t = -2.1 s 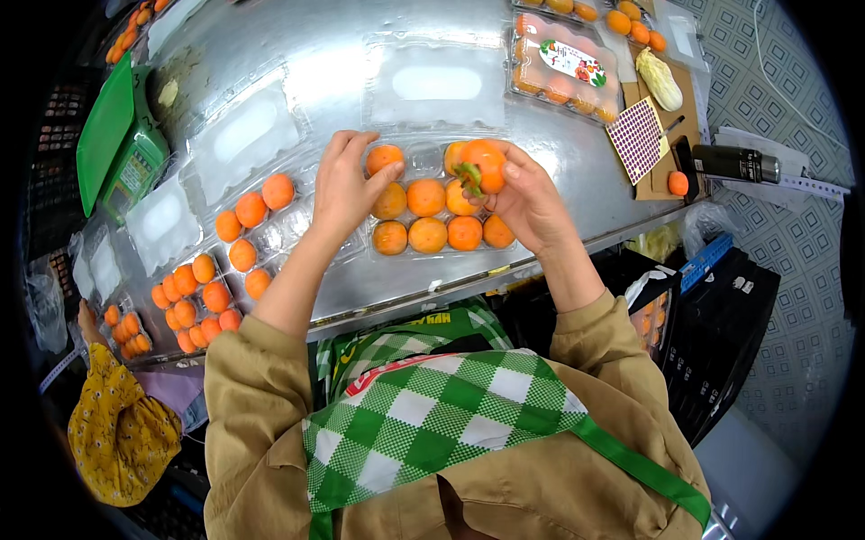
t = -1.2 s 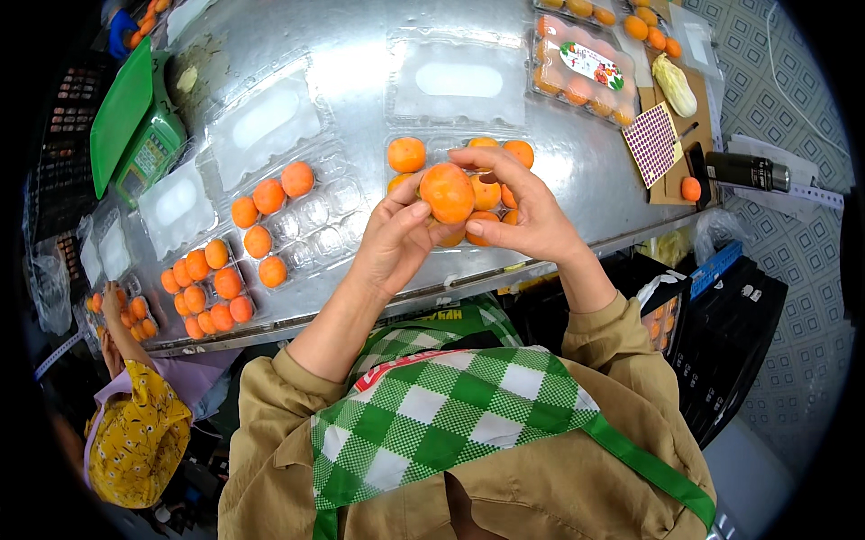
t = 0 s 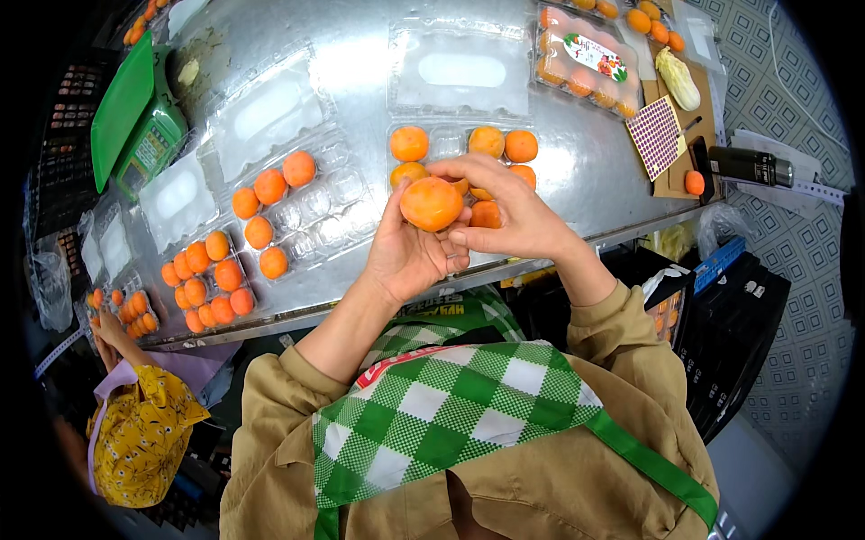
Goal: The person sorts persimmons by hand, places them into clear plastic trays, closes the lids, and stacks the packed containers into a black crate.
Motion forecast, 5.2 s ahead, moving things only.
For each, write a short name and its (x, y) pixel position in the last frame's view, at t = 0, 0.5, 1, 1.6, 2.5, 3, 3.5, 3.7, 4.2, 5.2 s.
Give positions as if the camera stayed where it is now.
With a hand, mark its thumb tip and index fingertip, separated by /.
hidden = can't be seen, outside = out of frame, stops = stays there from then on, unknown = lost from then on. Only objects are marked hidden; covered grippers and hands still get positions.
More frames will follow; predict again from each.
orange persimmon: (431, 204) (443, 204) (460, 148) (449, 142) stops
yellow-orange persimmon: (487, 143) (487, 143) hidden hidden (487, 143) (526, 154) (512, 180) (488, 191) (454, 190) (482, 144)
orange persimmon: (520, 146) (520, 146) (520, 146) (520, 146) (520, 146) (520, 146) (520, 146) (520, 146) (521, 146) (582, 174)
left hand: (396, 180)/(456, 185) (406, 184)/(466, 208) (402, 201)/(445, 214) (392, 185)/(418, 186) (412, 182)/(410, 169) (460, 187)/(452, 156) (514, 203)/(502, 152) (472, 191)/(484, 162) (416, 181)/(474, 187) (475, 160)/(482, 125)
right hand: (457, 235)/(438, 171) (455, 220)/(431, 179) (459, 172)/(466, 135) (446, 161)/(458, 127) (483, 159)/(490, 128) (546, 135)/(503, 149) (541, 148)/(526, 153) (520, 169)/(527, 135) (517, 159)/(519, 131) (593, 170)/(567, 151)

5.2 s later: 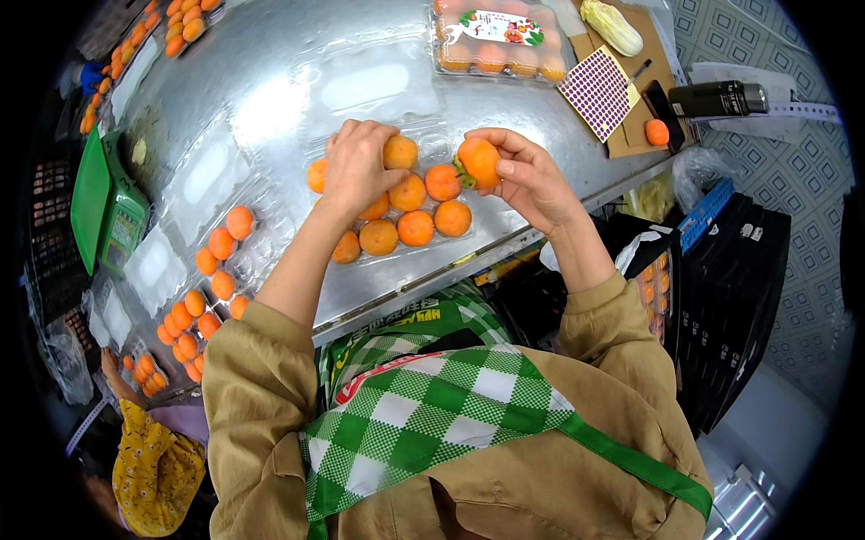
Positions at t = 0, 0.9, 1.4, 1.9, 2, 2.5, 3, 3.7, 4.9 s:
orange persimmon: (478, 163) (434, 177) (409, 202) (406, 219) (392, 227) (289, 257) (260, 217) (271, 194) hidden
left hand: (397, 171)/(394, 134) (429, 197)/(424, 158) (377, 189)/(431, 175) (397, 232)/(413, 190) (385, 237)/(402, 198) (277, 278)/(322, 273) (258, 317)/(290, 303) (235, 323)/(235, 310) (225, 253)/(210, 231)
right hand: (499, 153)/(471, 139) (451, 162)/(452, 171) (436, 231)/(410, 169) (438, 233)/(404, 189) (428, 239)/(390, 199) (317, 249)/(299, 235) (283, 227)/(268, 193) (291, 200)/(272, 173) (231, 202)/(223, 228)

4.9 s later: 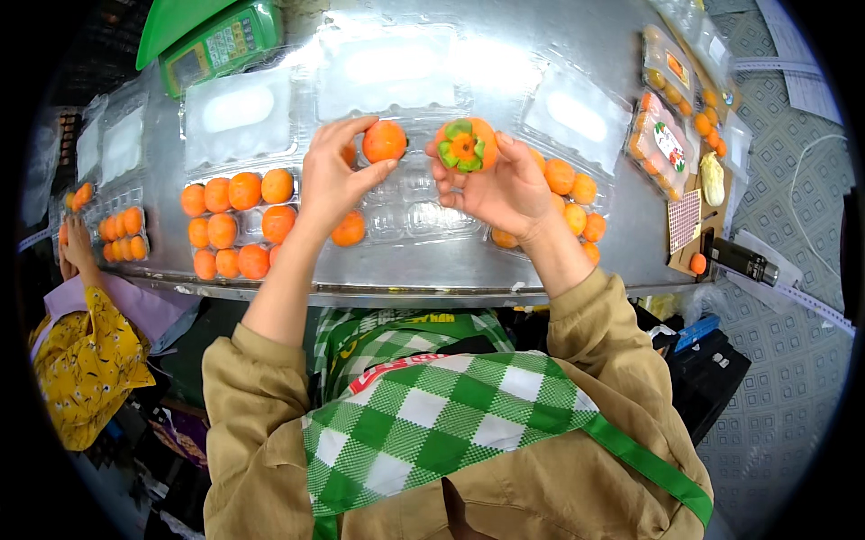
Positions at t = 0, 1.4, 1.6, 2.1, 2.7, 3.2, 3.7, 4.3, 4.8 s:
orange persimmon: (347, 153) (347, 153) (347, 153) (335, 152) (362, 163) (358, 211) (349, 159) (338, 151) (336, 152)
pale orange persimmon: (466, 146) (416, 141) stops
left hand: (383, 159)/(375, 124) (377, 164)/(381, 124) (359, 150)/(353, 112) (302, 189)/(292, 168) (309, 206)/(305, 184) (356, 224)/(353, 187) (317, 224)/(298, 191) (320, 228)/(300, 201) (350, 205)/(337, 170)
right hand: (502, 133)/(435, 139) (426, 157)/(420, 123) (424, 153)/(422, 116) (345, 168)/(350, 140) (408, 148)/(344, 154) (382, 239)/(365, 177) (362, 178)/(356, 132) (348, 157)/(344, 133) (382, 175)/(384, 143)

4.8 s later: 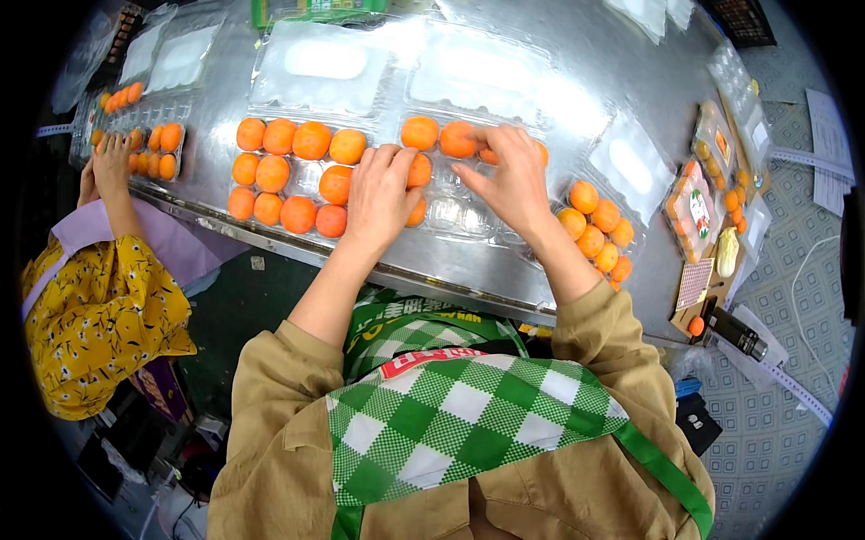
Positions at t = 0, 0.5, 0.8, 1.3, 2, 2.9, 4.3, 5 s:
orange persimmon: (416, 170) (389, 164) (353, 179) (362, 221) (418, 172) stops
orange persimmon: (416, 211) (416, 211) (416, 211) (411, 208) (495, 207) (452, 234) (430, 223) (324, 192)
left hand: (413, 187)/(413, 150) (365, 163)/(389, 143) (330, 180)/(381, 165) (327, 222)/(367, 192) (405, 189)/(425, 152) (420, 235)/(424, 201) (303, 239)/(304, 216) (238, 191)/(237, 183)
right hand: (460, 167)/(472, 139) (446, 225)/(453, 197) (410, 233)/(414, 192) (415, 224)/(419, 190) (524, 194)/(477, 192) (452, 255)/(463, 196) (435, 241)/(441, 209) (335, 211)/(332, 177)

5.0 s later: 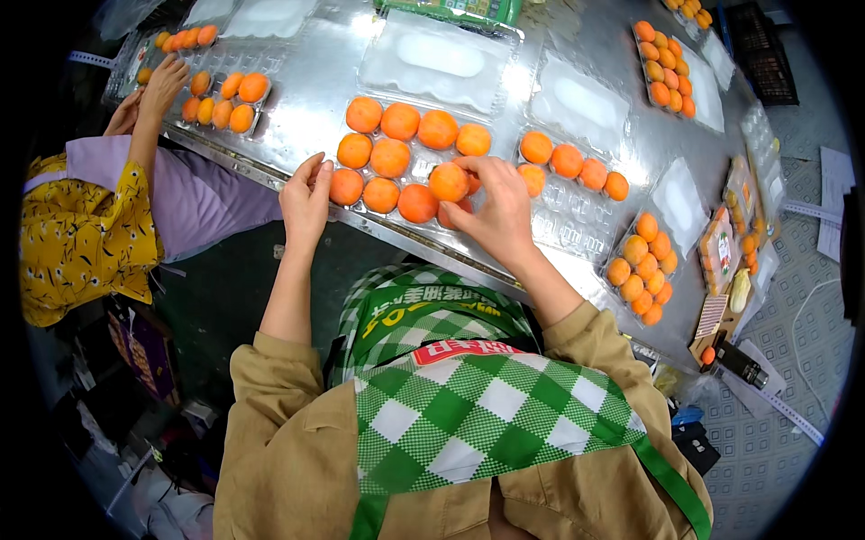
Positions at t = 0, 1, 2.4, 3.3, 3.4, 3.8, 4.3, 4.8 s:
orange persimmon: (449, 182) (420, 171) (423, 169) (433, 170) (427, 173) (378, 221) (382, 242) (383, 243)
large deep-orange persimmon: (437, 130) (437, 130) (437, 130) (437, 130) (437, 130) (430, 132) (470, 165) (494, 216)
left hand: (327, 163)/(321, 155) (362, 171)/(360, 142) (404, 170)/(418, 142) (421, 175)/(436, 163) (415, 184)/(432, 152) (350, 216)/(374, 190) (355, 241)/(390, 209) (361, 241)/(391, 208)
right hand: (451, 203)/(463, 169) (429, 187)/(431, 162) (427, 178)/(428, 152) (510, 150)/(515, 130) (481, 152)/(491, 128) (435, 154)/(429, 111) (505, 147)/(436, 148) (542, 197)/(459, 188)

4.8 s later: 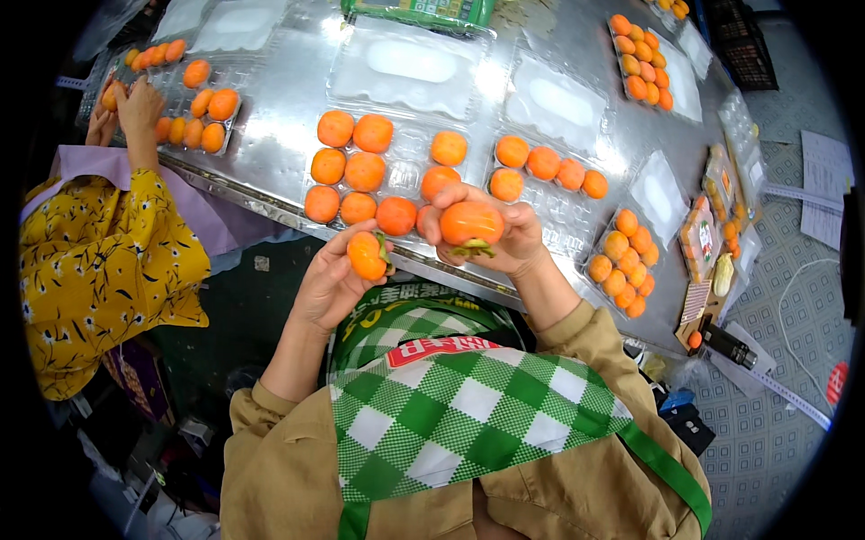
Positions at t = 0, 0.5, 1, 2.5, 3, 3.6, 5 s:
orange persimmon: (366, 255) (360, 257) (359, 260) (344, 255) (357, 253) (361, 250) (342, 206)
large deep-orange persimmon: (472, 225) (477, 215) (407, 175) stops
left hand: (345, 255)/(372, 220) (337, 258)/(363, 220) (337, 262)/(360, 225) (322, 260)/(343, 219) (338, 252)/(357, 218) (341, 249)/(358, 214) (350, 221)/(330, 183)
right hand: (518, 205)/(437, 200) (519, 196)/(451, 191) (405, 193)/(406, 154) (461, 127)/(468, 109) (441, 211)/(443, 173) (441, 203)/(443, 171) (410, 197)/(412, 156)

